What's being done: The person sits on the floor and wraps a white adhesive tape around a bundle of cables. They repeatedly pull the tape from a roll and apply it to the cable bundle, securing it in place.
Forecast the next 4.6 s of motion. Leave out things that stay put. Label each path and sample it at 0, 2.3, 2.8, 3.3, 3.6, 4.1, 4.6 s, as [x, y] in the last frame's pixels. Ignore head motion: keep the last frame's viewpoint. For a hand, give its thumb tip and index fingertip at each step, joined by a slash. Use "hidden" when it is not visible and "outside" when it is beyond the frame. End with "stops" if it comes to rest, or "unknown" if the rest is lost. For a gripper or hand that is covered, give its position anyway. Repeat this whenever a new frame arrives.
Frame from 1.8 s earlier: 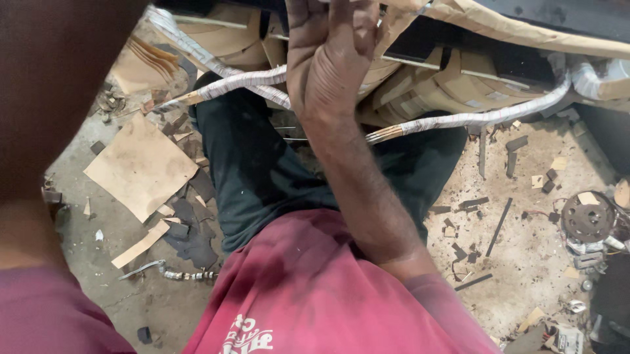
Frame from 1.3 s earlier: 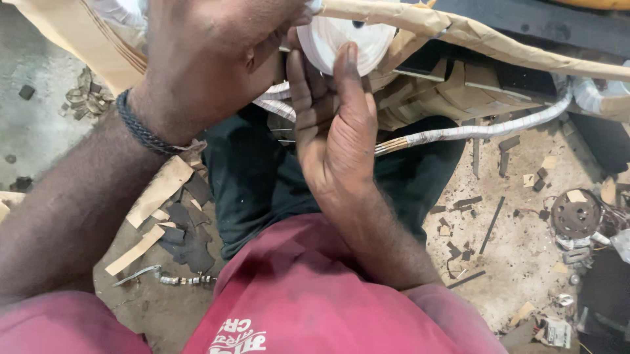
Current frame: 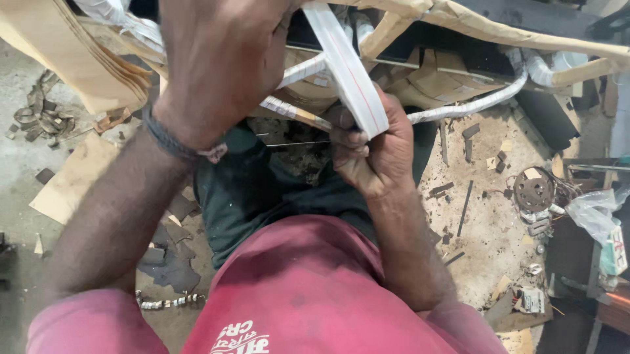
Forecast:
roll of white tape: [362, 113] hidden outside [349, 7] [346, 40] [356, 50] [383, 87]

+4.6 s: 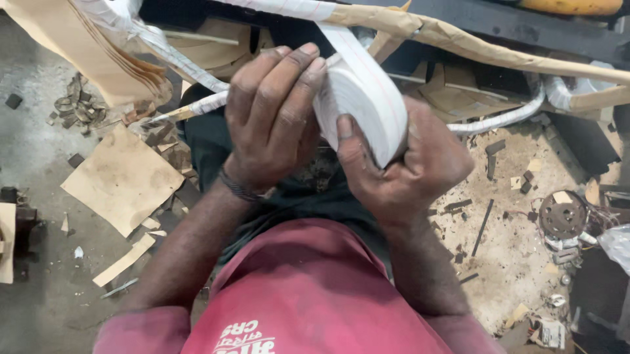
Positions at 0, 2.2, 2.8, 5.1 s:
roll of white tape: [362, 110] [336, 17] [350, 65] [371, 3]
left hand: [330, 92]/[319, 66] [341, 39]/[312, 30] [379, 70]/[328, 82] [371, 29]/outside
right hand: [346, 109]/[383, 86] outside [351, 86]/[371, 76] outside

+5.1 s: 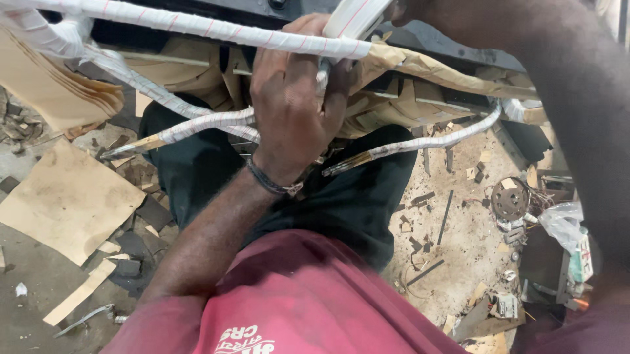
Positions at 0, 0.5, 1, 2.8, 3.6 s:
roll of white tape: [345, 29] [329, 49] [325, 62] [318, 96] [368, 159]
left hand: [350, 59]/[330, 24] [338, 55]/[314, 30] [341, 59]/[311, 43] [334, 110]/[281, 54] [313, 140]/[296, 126]

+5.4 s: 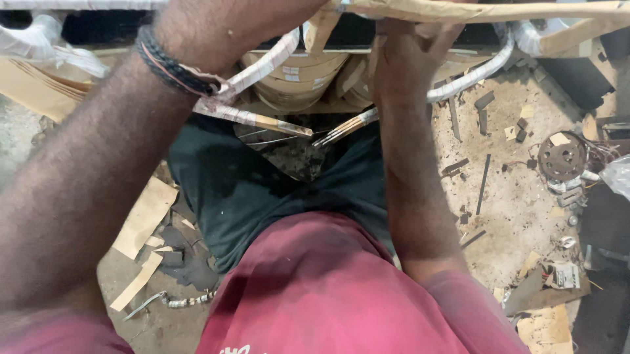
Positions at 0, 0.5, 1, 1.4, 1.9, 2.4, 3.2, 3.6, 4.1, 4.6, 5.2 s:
roll of white tape: hidden [381, 65] [372, 87] [375, 82] [328, 98] [254, 43] outside outside [434, 41] [376, 94] [325, 98]
right hand: outside [363, 69]/[435, 8] [339, 83]/[398, 39] [352, 87]/[413, 55] [316, 106]/[368, 67] [412, 20]/[393, 26] outside outside [405, 70]/[477, 24] [352, 106]/[419, 81] [324, 98]/[350, 62]

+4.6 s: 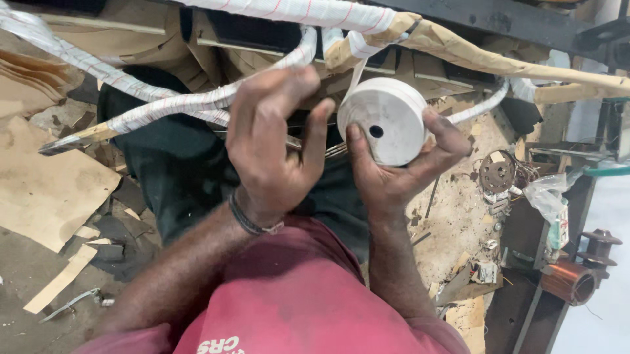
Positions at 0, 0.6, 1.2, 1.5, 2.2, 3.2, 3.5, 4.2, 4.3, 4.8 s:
roll of white tape: [382, 123] [332, 121] [295, 107] [282, 73] hidden [382, 93] [372, 99] [352, 115] [314, 126] [291, 98]
left hand: [336, 91]/[318, 57] [311, 112]/[295, 96] [287, 96]/[264, 75] [306, 74]/[253, 41] [340, 4]/outside [326, 55]/[330, 44] [321, 64]/[322, 52] [331, 136]/[271, 77] [328, 150]/[258, 92] [302, 119]/[247, 92]
right hand: [354, 129]/[429, 119] [330, 120]/[361, 86] [334, 107]/[341, 99] [328, 91]/[317, 95] outside [371, 76]/[430, 32] [360, 74]/[375, 59] [358, 95]/[368, 84] [353, 102]/[358, 88] [335, 105]/[305, 82]

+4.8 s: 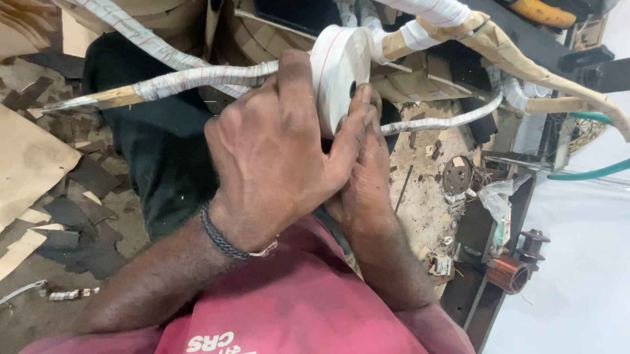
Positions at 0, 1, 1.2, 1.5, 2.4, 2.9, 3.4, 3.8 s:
roll of white tape: [342, 83] [347, 14] [353, 7] outside [429, 77] [445, 87] [405, 100] [362, 117]
left hand: [350, 104]/[298, 72] [383, 3]/outside outside [415, 5]/outside [382, 44]/[393, 22] [354, 51]/[379, 35] [396, 98]/[394, 56] [374, 119]/[342, 92]
right hand: [374, 95]/[338, 70] [442, 61]/[436, 43] [461, 12]/outside outside [436, 82]/[455, 32] [450, 73]/[451, 40] [426, 99]/[418, 65] [381, 122]/[390, 81]

